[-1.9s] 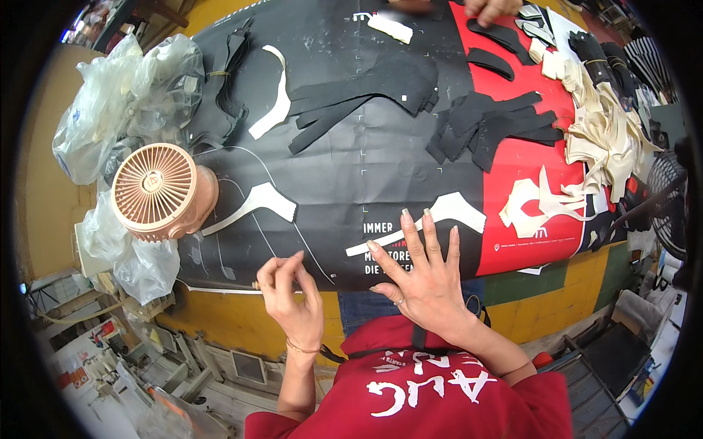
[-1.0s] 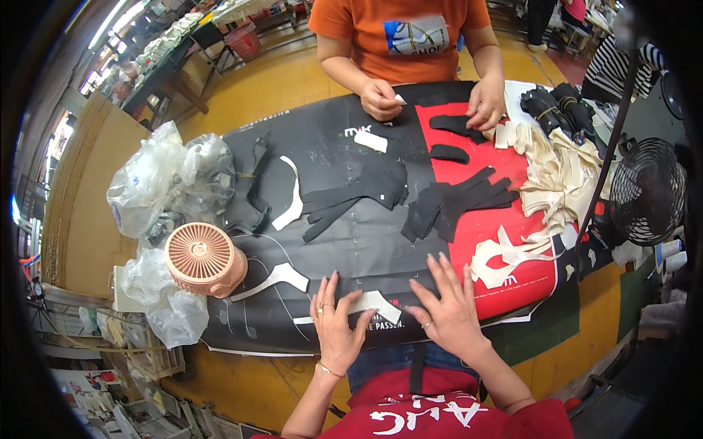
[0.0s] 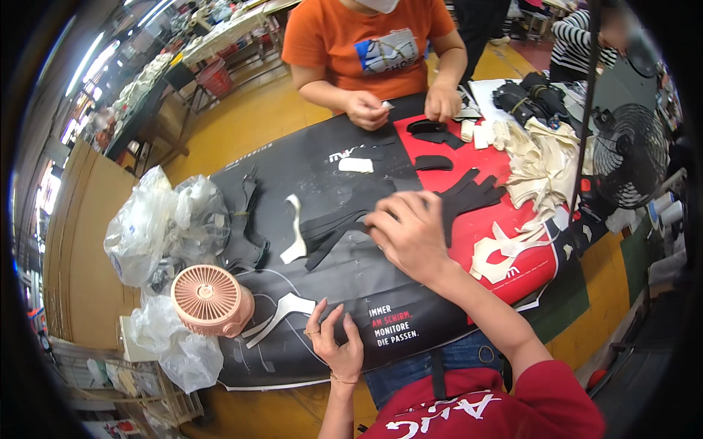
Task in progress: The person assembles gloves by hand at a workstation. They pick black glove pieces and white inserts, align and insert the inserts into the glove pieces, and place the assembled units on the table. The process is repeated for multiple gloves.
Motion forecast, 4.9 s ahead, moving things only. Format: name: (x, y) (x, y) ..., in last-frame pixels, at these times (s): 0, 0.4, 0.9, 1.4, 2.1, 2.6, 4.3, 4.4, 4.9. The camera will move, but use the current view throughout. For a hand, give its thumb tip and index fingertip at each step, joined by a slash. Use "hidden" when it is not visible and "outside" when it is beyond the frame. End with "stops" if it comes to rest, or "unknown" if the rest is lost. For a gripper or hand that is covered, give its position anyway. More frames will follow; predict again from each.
white curved insert: (298, 246) (376, 260) (292, 300) (341, 339) (385, 262) (369, 249) (341, 267) (296, 270) (375, 279)
white curved insert: hidden hidden hidden hidden hidden hidden (392, 248) (405, 218) (435, 188)
black glove piece: (371, 217) (431, 291) (407, 292) (426, 285) hidden hidden hidden hidden (421, 280)
left hand: (348, 317)/(340, 308) (354, 295)/(350, 273) (287, 312)/(270, 296) (331, 344)/(312, 322) (384, 288)/(375, 272) (395, 290)/(391, 281) (302, 299)/(310, 292) (264, 311)/(269, 295) (387, 335)/(384, 326)
right hand: (374, 232)/(374, 221) (444, 298)/(447, 281) (425, 292)/(422, 271) (385, 345)/(377, 309) (417, 276)/(405, 277) (399, 295)/(395, 265) (428, 247)/(428, 243) (439, 215)/(438, 210) (407, 348)/(394, 297)

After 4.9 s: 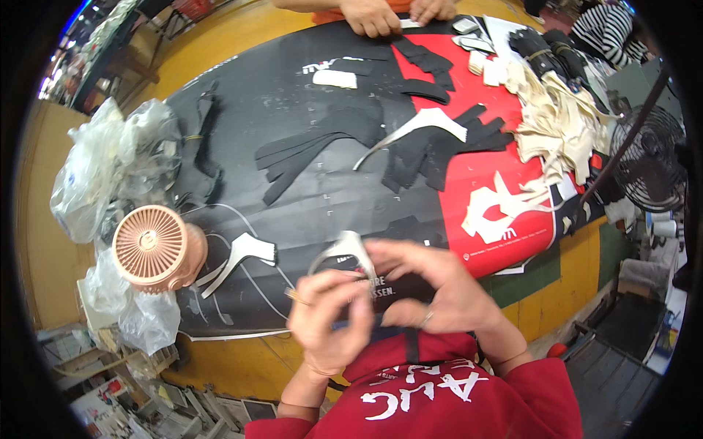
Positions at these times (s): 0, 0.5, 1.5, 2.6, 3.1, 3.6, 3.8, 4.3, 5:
white curved insert: (350, 243) (385, 319) (404, 234) (408, 235) (409, 236) (398, 233) (399, 234) (402, 234) (410, 233)
left hand: (358, 295)/(356, 286) (373, 313)/(342, 291) (393, 247)/(380, 226) (395, 248)/(394, 233) (395, 249)/(393, 233) (380, 260)/(378, 238) (347, 273)/(343, 260) (343, 271)/(338, 268) (343, 277)/(335, 266)
right hand: (384, 320)/(371, 251) (411, 324)/(402, 310) (419, 233)/(431, 204) (428, 240)/(449, 203) (428, 245)/(444, 216) (390, 278)/(390, 235) (388, 286)/(385, 242) (388, 286)/(378, 250) (360, 304)/(356, 263)

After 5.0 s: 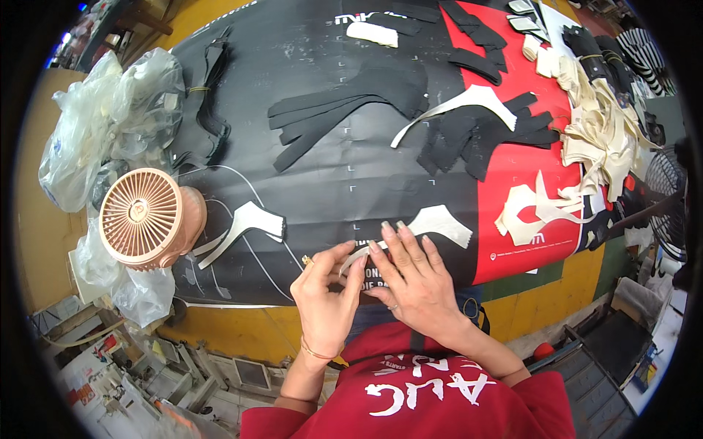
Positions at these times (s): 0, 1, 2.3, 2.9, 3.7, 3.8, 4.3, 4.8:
white curved insert: (436, 219) (440, 220) (426, 228) (423, 220) (267, 200) stops
white curved insert: (481, 95) (481, 95) (481, 95) (481, 95) (481, 95) (481, 95) (470, 101) (462, 102)
left hand: (358, 260)/(350, 247) (337, 268)/(329, 258) (352, 249)/(338, 224) (403, 226)/(392, 210) (415, 197)/(410, 170) (407, 200)/(402, 174) (402, 202)/(398, 181) (403, 196)/(401, 179)

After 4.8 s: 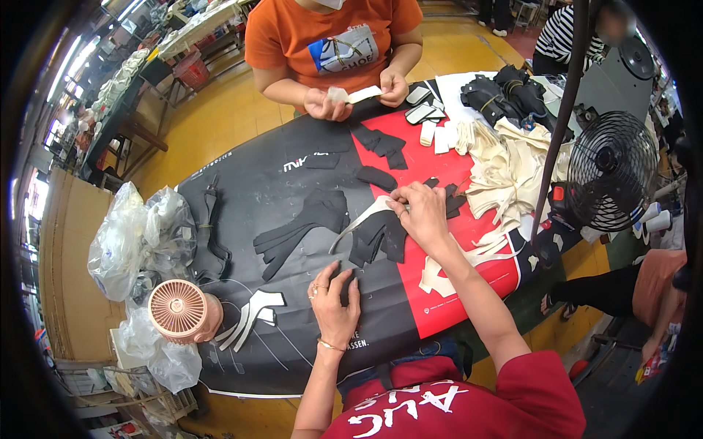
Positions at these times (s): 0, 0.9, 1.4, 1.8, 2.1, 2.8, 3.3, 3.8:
white curved insert: (382, 203) (381, 238) (298, 284) (306, 321) (319, 325) (266, 363) (361, 321) (358, 287)
black glove piece: hidden (376, 255) (369, 283) (375, 253) (370, 248) (358, 235) stops
bunch of black glove pieces: (384, 228) (384, 228) (400, 219) (379, 216) (382, 210) stops
black glove piece: hidden hidden hidden hidden (334, 205) (329, 269) (362, 282) (362, 282)
left hand: (354, 283)/(349, 272) (357, 256)/(356, 250) (287, 296)/(293, 289) (293, 332)/(291, 326) (304, 334)/(302, 327) (248, 371)/(246, 369) (356, 325)/(350, 314) (342, 304)/(339, 299)
right hand: (390, 205)/(394, 194) (400, 238)/(393, 225) (436, 192)/(439, 164) (383, 238)/(381, 189) (337, 221)/(345, 196) (334, 282)/(324, 268) (384, 308)/(383, 278) (373, 292)/(377, 282)

